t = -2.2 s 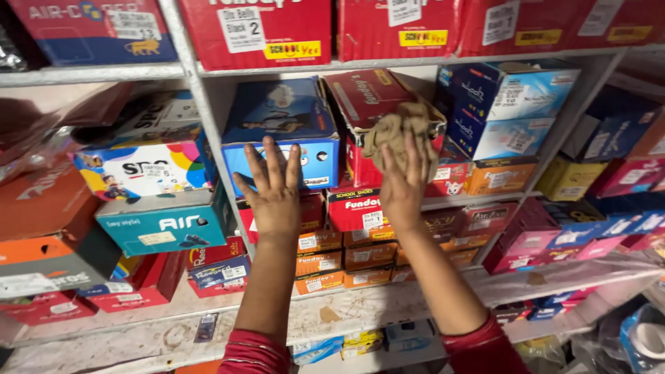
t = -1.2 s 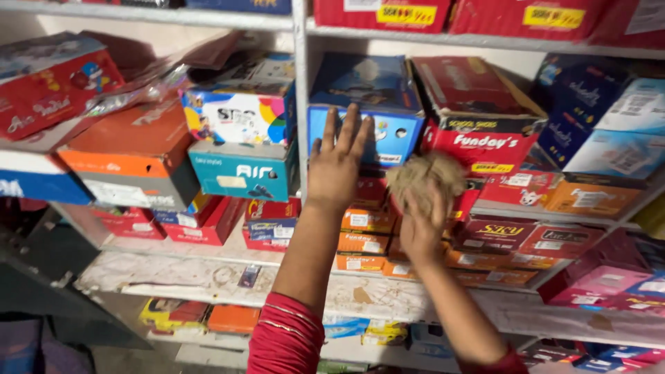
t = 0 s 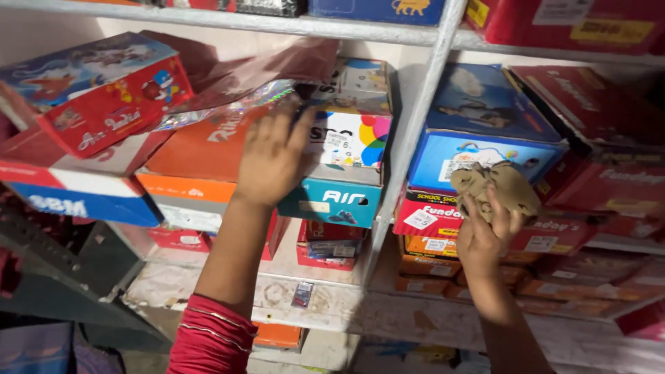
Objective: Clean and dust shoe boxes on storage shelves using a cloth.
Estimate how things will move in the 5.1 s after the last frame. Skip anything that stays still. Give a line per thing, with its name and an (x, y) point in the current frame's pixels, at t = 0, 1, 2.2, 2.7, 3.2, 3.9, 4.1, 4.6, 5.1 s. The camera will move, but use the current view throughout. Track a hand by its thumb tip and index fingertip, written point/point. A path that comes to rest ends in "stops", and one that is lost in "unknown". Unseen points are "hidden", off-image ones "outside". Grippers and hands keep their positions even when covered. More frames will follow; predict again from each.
tan dusting cloth: (496, 189) (499, 343) (447, 331) (324, 286) (298, 309) (333, 302) (279, 306) (252, 287) (180, 318)
red and blue Air-India cartoon shoe box: (102, 93) (106, 94) (74, 91) (188, 286) (230, 332) (267, 340) (263, 345) (268, 360) (236, 372)
left hand: (306, 149)/(304, 106) (70, 86)/(51, 96) (50, 147)/outside outside/(126, 350) unknown
right hand: (477, 212)/(470, 194) (477, 346)/(486, 328) (444, 346)/(438, 337) (343, 308)/(346, 287) (269, 325)/(278, 287) (353, 300)/(344, 278) (286, 335)/(281, 315) (246, 321)/(237, 299) (192, 343)/(162, 311)

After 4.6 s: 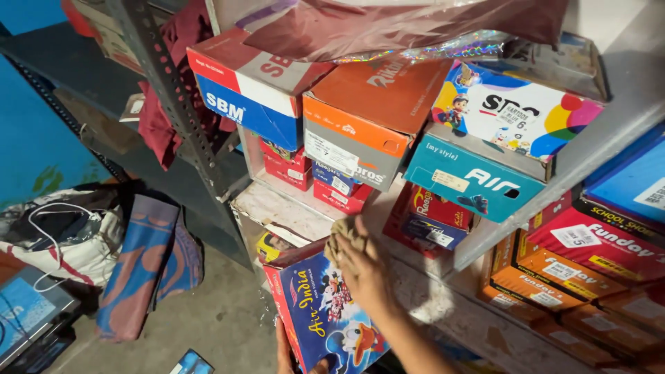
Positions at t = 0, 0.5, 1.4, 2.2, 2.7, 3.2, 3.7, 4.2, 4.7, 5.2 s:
tan dusting cloth: (348, 239) (284, 240) (225, 270) (229, 238) (205, 232) (275, 228) (235, 247) (231, 278) (235, 289) (237, 286)
red and blue Air-India cartoon shoe box: (327, 310) (296, 306) (272, 286) (262, 287) (260, 282) (258, 287) (253, 281) (255, 271) (242, 268) (235, 263)
left hand: (321, 358)/(279, 319) (281, 343)/(253, 298) (240, 333)/(232, 280) (240, 327)/(228, 277) (234, 326)/(223, 276) (231, 329)/(219, 277) (228, 322)/(215, 275) (229, 316)/(216, 271) (218, 314)/(207, 267) (213, 313)/(201, 266)
right hand: (333, 267)/(334, 243) (286, 265)/(275, 228) (219, 290)/(204, 269) (222, 254)/(217, 231) (201, 251)/(191, 226) (274, 243)/(267, 215) (224, 267)/(209, 251) (220, 301)/(207, 283) (223, 306)/(216, 282) (227, 302)/(218, 281)

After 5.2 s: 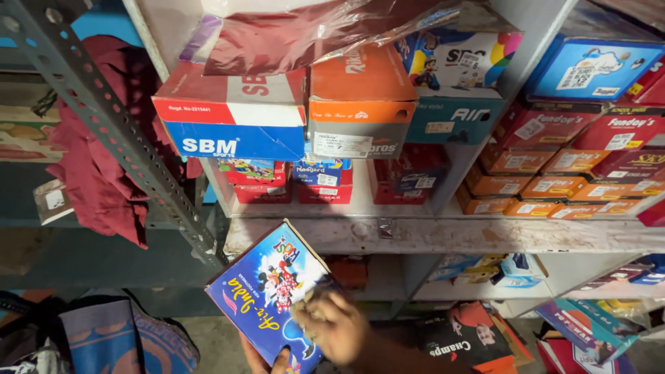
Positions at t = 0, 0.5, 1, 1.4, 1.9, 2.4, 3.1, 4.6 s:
tan dusting cloth: (314, 304) (314, 297) (316, 292) (316, 259) (315, 261) (321, 289) (300, 310) (280, 299)
red and blue Air-India cartoon shoe box: (275, 296) (282, 293) (272, 295) (279, 297) (278, 296) (250, 305) (273, 298) (290, 324)
left hand: (285, 351)/(243, 318) (289, 350)/(247, 318) (284, 349)/(241, 321) (287, 351)/(245, 320) (288, 346)/(247, 322) (265, 349)/(226, 334) (277, 345)/(246, 325) (253, 350)/(284, 318)
right hand: (311, 324)/(296, 309) (311, 312)/(295, 295) (314, 312)/(306, 300) (312, 283)/(301, 265) (314, 289)/(299, 271) (324, 311)/(307, 290) (296, 342)/(284, 323) (287, 330)/(273, 322)

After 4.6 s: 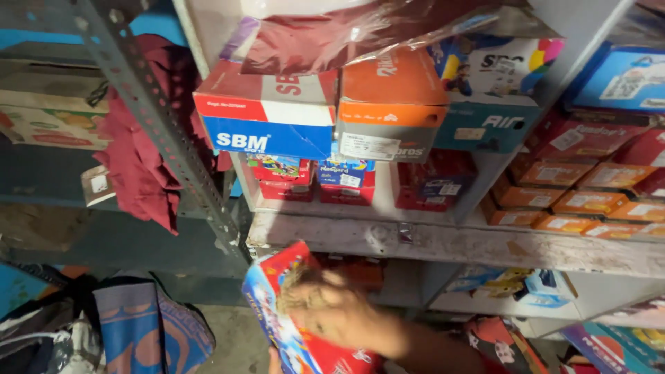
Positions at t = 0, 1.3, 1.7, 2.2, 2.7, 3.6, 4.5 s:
tan dusting cloth: (301, 291) hidden hidden hidden (314, 319) (292, 253) (325, 328)
red and blue Air-India cartoon shoe box: (306, 317) (324, 294) (312, 308) (293, 305) (302, 319) (313, 323) (283, 312)
left hand: (270, 338)/(301, 311) (280, 331)/(275, 300) (289, 314)/(312, 296) (246, 328)/(267, 296) (254, 334)/(274, 307) (261, 331)/(278, 309) (241, 337)/(258, 306)
right hand: (306, 322)/(293, 313) (377, 303)/(358, 294) (368, 319)/(348, 319) (382, 270)/(373, 270) (320, 331)/(311, 317) (307, 271)/(294, 254) (330, 350)/(318, 346)

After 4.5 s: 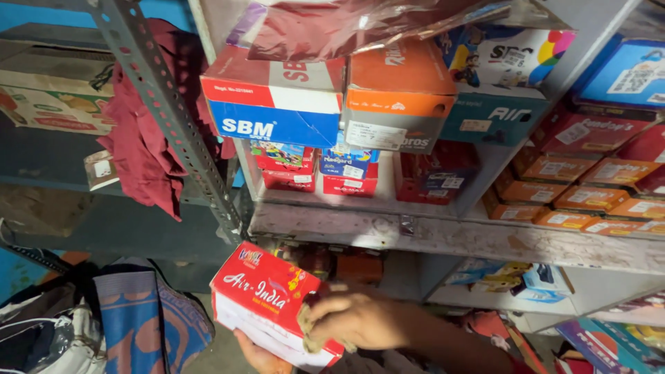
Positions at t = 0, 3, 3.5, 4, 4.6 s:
tan dusting cloth: (317, 320) (394, 85) (425, 16) (445, 8) (449, 7)
red and blue Air-India cartoon shoe box: (275, 306) hidden hidden hidden (291, 46)
shiny maroon wrapping sheets in plastic: (369, 25) (369, 25) (373, 9) (374, 2) outside
right hand: (323, 341)/(311, 337) (391, 116)/(392, 110) (380, 29)/(383, 21) (390, 7)/(393, 3) outside

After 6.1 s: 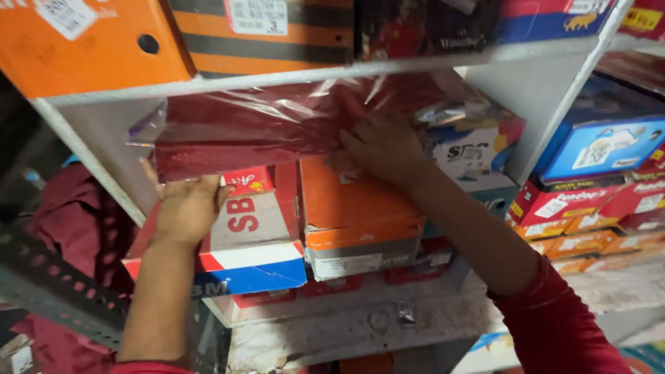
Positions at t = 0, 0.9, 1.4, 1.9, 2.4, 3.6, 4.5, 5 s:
tan dusting cloth: (418, 130) (541, 209) (519, 228) (429, 268) (434, 266) (466, 333) (503, 317) (519, 310)
red and blue Air-India cartoon shoe box: (234, 181) (189, 180) (213, 181) stops
orange Rikbros shoe box: (359, 213) (359, 213) (359, 213) (359, 213) (367, 194) (359, 256) (379, 334) (410, 340)
left hand: (229, 186)/(220, 183) (279, 141)/(281, 127) (272, 168)/(275, 147) (366, 260)/(369, 216) (339, 266)/(378, 230) (296, 321)/(304, 297) unknown
right hand: (355, 145)/(348, 133) (539, 181)/(556, 173) (507, 209)/(512, 184) (404, 253)/(412, 190) (424, 222)/(428, 188) (424, 288)/(404, 277) (470, 327)/(454, 315) (548, 299)/(520, 295)

